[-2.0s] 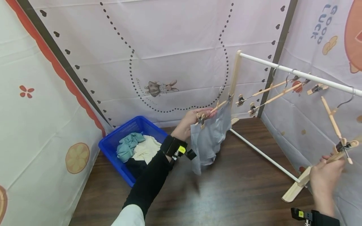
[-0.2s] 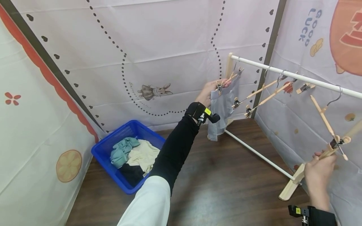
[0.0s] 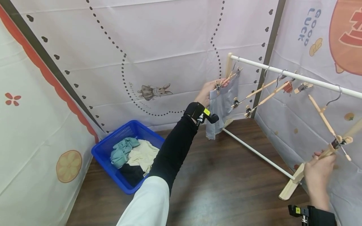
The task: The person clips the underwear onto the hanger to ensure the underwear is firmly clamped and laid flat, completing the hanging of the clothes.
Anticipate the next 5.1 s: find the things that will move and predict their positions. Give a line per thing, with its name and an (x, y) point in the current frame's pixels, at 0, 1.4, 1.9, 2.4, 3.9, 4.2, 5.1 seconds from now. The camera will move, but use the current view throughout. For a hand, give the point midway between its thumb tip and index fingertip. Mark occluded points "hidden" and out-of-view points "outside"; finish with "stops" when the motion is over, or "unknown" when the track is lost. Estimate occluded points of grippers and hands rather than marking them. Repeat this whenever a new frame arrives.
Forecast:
left hand: (217, 81) (151, 158) (107, 178) (114, 178) stops
right hand: (311, 154) (313, 156) (262, 158) (209, 160) (142, 167) (140, 159) (148, 132)

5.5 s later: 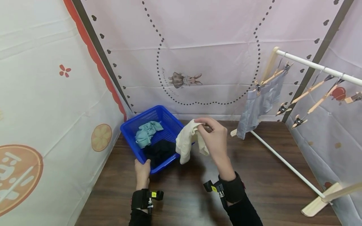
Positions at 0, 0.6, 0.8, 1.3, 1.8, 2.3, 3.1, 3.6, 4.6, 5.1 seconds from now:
cream underwear: (189, 140) (212, 159) (225, 179) (232, 182) (233, 180) (224, 179) (205, 160) (218, 168) (219, 181) (215, 173)
left hand: (136, 157) (136, 157) (137, 157) (134, 154) (186, 160) (206, 181) (192, 164) (184, 161) (206, 145) (206, 159)
right hand: (190, 122) (227, 149) (232, 165) (218, 190) (213, 192) (218, 167) (200, 142) (240, 158) (240, 177) (225, 191)

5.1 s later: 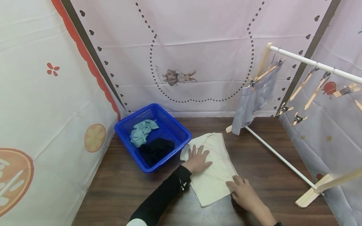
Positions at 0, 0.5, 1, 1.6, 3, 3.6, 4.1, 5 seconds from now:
cream underwear: (211, 169) (210, 166) (211, 162) (209, 162) (212, 155) stops
left hand: (203, 156) (195, 148) (199, 141) (195, 141) (221, 161) (234, 151) (264, 118) (278, 101)
right hand: (222, 187) (219, 188) (219, 187) (217, 185) outside outside stops

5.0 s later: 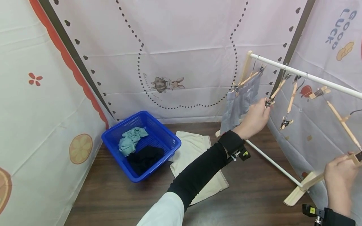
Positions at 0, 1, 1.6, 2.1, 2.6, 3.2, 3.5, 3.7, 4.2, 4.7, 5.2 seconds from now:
cream underwear: (192, 154) (192, 154) (192, 154) (192, 154) (192, 154) (192, 154) (192, 154) (203, 163) (203, 165) (200, 165) (198, 172)
wooden clip hanger: (278, 89) (247, 107) (236, 142) (216, 145) (225, 154) (226, 156) (226, 156) (226, 156) (226, 157) (225, 155) (223, 154)
left hand: (261, 105) (227, 120) (218, 153) (211, 155) (226, 173) (221, 175) (217, 180) (218, 185) (217, 190) (211, 182) (210, 177)

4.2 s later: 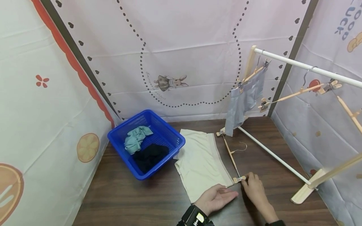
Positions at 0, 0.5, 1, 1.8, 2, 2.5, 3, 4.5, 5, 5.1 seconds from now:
cream underwear: (201, 163) (200, 164) (199, 167) (199, 167) (199, 168) (199, 167) (199, 166) (206, 174) stops
wooden clip hanger: (231, 155) (229, 153) (227, 152) (226, 151) (226, 151) (225, 150) (223, 152) hidden (225, 158) (225, 158)
left hand: (221, 188) (216, 180) (215, 175) (218, 175) (218, 175) (218, 176) (222, 178) (205, 138) (203, 136) (203, 135)
right hand: (236, 177) (232, 173) (229, 173) (228, 171) (228, 170) (225, 170) (223, 174) unknown

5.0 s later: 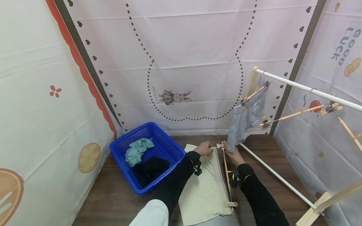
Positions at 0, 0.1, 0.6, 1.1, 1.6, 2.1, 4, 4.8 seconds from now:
cream underwear: (205, 188) (205, 188) (204, 186) (204, 187) (204, 187) (203, 186) (199, 178) (196, 174)
wooden clip hanger: (227, 173) (226, 173) (227, 173) (226, 172) (225, 172) (223, 171) (225, 176) (217, 172)
left hand: (205, 150) (205, 148) (205, 144) (205, 142) (206, 142) (205, 141) (221, 183) (210, 178)
right hand: (215, 143) (216, 144) (215, 142) (215, 141) (214, 142) (213, 144) (324, 199) (334, 194)

